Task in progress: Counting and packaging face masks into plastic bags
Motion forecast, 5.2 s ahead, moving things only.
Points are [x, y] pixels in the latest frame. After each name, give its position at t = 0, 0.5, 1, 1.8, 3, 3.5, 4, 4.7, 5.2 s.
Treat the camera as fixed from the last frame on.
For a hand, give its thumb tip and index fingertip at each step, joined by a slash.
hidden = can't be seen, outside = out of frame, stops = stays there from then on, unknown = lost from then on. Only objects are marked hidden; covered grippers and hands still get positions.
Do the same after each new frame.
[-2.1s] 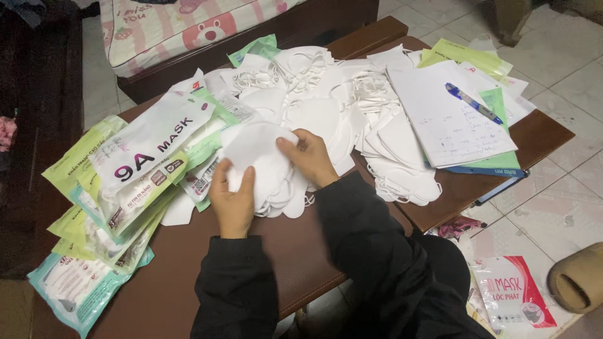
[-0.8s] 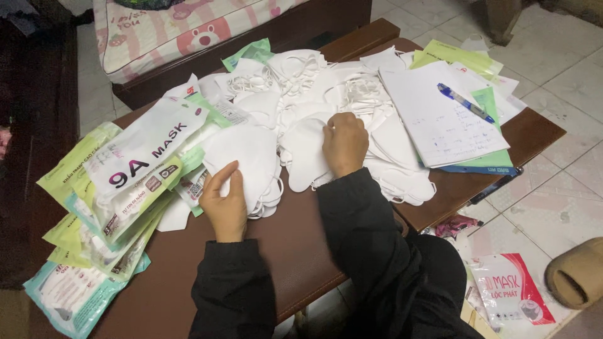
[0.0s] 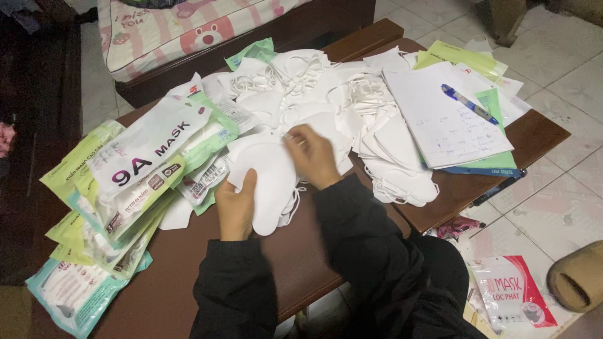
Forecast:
stack of white face masks: [259, 179] [263, 179] [265, 179] [261, 179] [264, 155] [257, 182] [260, 183] [255, 180] [248, 170]
white folded face mask: [318, 127] [310, 139] [307, 139] [293, 129] hidden hidden hidden hidden hidden
left hand: [251, 170]/[249, 167] [258, 176]/[259, 169] [258, 178]/[259, 168] [258, 169]/[257, 165] [240, 195]/[225, 172] [268, 206]/[239, 163] [277, 202]/[243, 154] [262, 191]/[252, 177] [247, 169]/[247, 154]
right hand: [284, 140]/[287, 132] [319, 142]/[331, 125] [321, 138]/[325, 119] [319, 119]/[321, 115] [276, 175]/[273, 158] [274, 187]/[268, 163] [273, 197]/[267, 177] [276, 186]/[273, 168] [291, 179]/[284, 161]

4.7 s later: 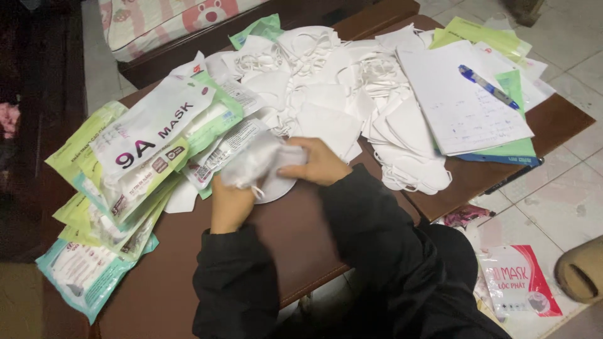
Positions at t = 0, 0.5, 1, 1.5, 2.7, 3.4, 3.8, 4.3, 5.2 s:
stack of white face masks: [259, 165] [251, 154] [246, 154] [243, 152] stops
left hand: [266, 176]/[255, 161] [250, 154]/[250, 138] [246, 149]/[249, 134] stops
right hand: [280, 171]/[277, 153] [295, 164]/[289, 146] [288, 152]/[283, 146] [287, 162]/[280, 144] [278, 150]/[275, 140] [283, 150]/[277, 141] [276, 153]/[272, 128] [286, 141]/[276, 133] [284, 146]/[276, 134]

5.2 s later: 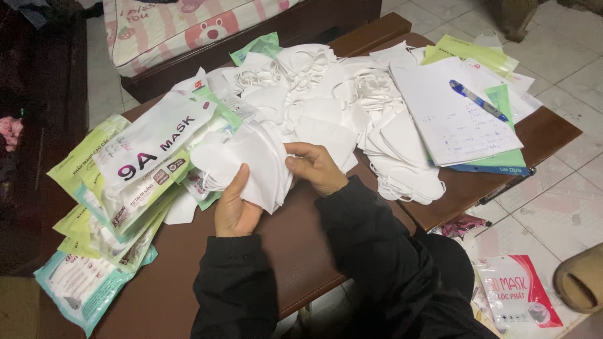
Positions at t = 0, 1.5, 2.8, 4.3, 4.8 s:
stack of white face masks: [242, 164] [243, 164] [255, 165] stops
white folded face mask: [326, 137] [326, 137] [326, 137] [316, 140] [314, 122]
left hand: [245, 163]/[247, 148] [244, 166]/[244, 151] [265, 165]/[240, 152] [261, 170]/[240, 155] [258, 168]/[236, 155]
right hand: [285, 160]/[277, 148] [279, 165]/[276, 138] [275, 169]/[281, 134] [326, 141]/[334, 125] [341, 116]/[346, 113]

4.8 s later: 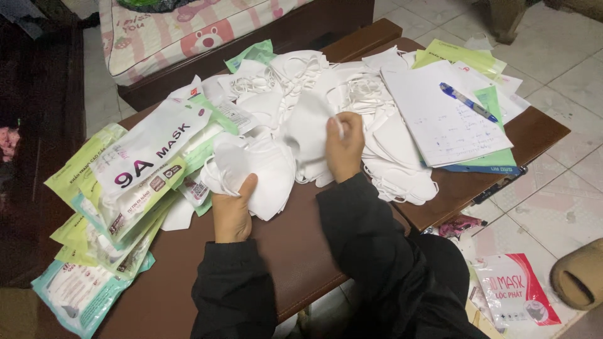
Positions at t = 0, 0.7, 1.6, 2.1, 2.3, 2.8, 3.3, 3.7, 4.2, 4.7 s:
stack of white face masks: [252, 171] [244, 171] [253, 168] [266, 175] [271, 177] [281, 187] [300, 182] [303, 199] [274, 183] [300, 166]
light green plastic mask bag: [93, 156] [93, 156] [93, 156] [93, 156] [93, 156] [93, 156] [100, 170] [109, 168] [7, 186] [238, 244]
white folded face mask: [308, 125] [263, 160] hidden hidden hidden hidden hidden hidden hidden hidden
left hand: [254, 172]/[232, 160] [246, 171]/[231, 164] [270, 191]/[240, 170] [278, 186]/[259, 176] [274, 199]/[239, 187] [28, 248]/[34, 240] [72, 199]/[55, 208] [74, 209]/[84, 192] [109, 317]/[98, 296] [267, 267]/[263, 251]
right hand: [334, 119]/[339, 116] [269, 166]/[273, 160] [264, 193]/[267, 157] [261, 197]/[274, 168] [269, 185]/[280, 167] [291, 192]/[296, 175] [309, 187]/[309, 177] [314, 201]/[308, 189] [287, 184]/[290, 170] [313, 168]/[318, 152]

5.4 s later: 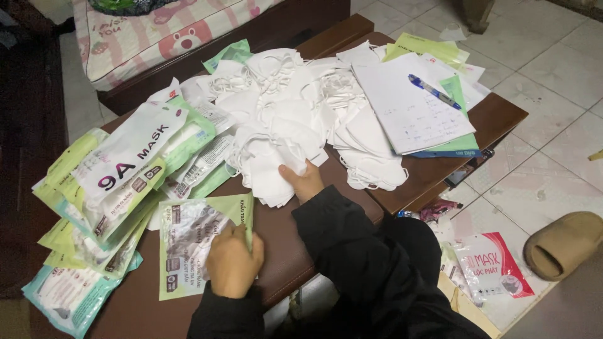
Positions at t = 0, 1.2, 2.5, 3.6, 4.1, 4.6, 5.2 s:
stack of white face masks: [269, 166] [268, 167] [260, 194] [268, 191] stops
left hand: [255, 235]/[243, 227] [243, 223]/[244, 229] [224, 228]/[224, 238] [236, 224]/[225, 228] [232, 230]/[225, 225] [233, 229]/[228, 224] [240, 224]/[233, 225]
right hand: [280, 166]/[284, 153] [281, 165]/[284, 150] [270, 187]/[280, 155] [238, 220]/[252, 229] [239, 226]/[236, 221] [248, 216]/[248, 215] [254, 215]/[255, 213]

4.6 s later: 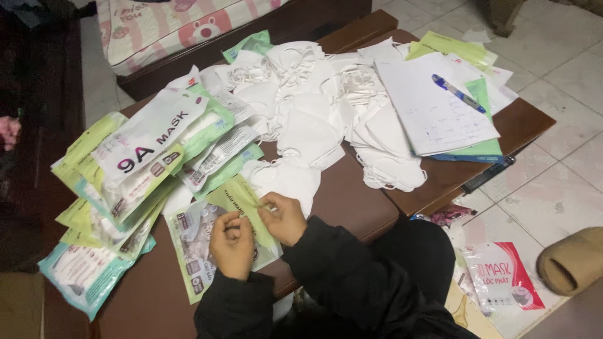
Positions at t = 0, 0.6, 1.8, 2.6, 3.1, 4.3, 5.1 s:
stack of white face masks: [283, 184] [283, 184] [283, 184] [283, 184] [271, 188] [242, 231] [280, 239]
light green plastic mask bag: [220, 235] [220, 238] [202, 239] [199, 257] [201, 261] [188, 265] [188, 265]
left hand: [244, 220]/[239, 216] [251, 216]/[244, 217] [202, 249]/[207, 235] [211, 254]/[221, 240] [208, 256]/[216, 243] [237, 247]/[223, 229] [237, 255]/[212, 215]
right hand: [259, 208]/[259, 208] [265, 208]/[266, 206] [248, 230]/[235, 221] [287, 193]/[319, 159] [280, 196]/[316, 150] [274, 222]/[272, 204] [303, 218]/[298, 206]

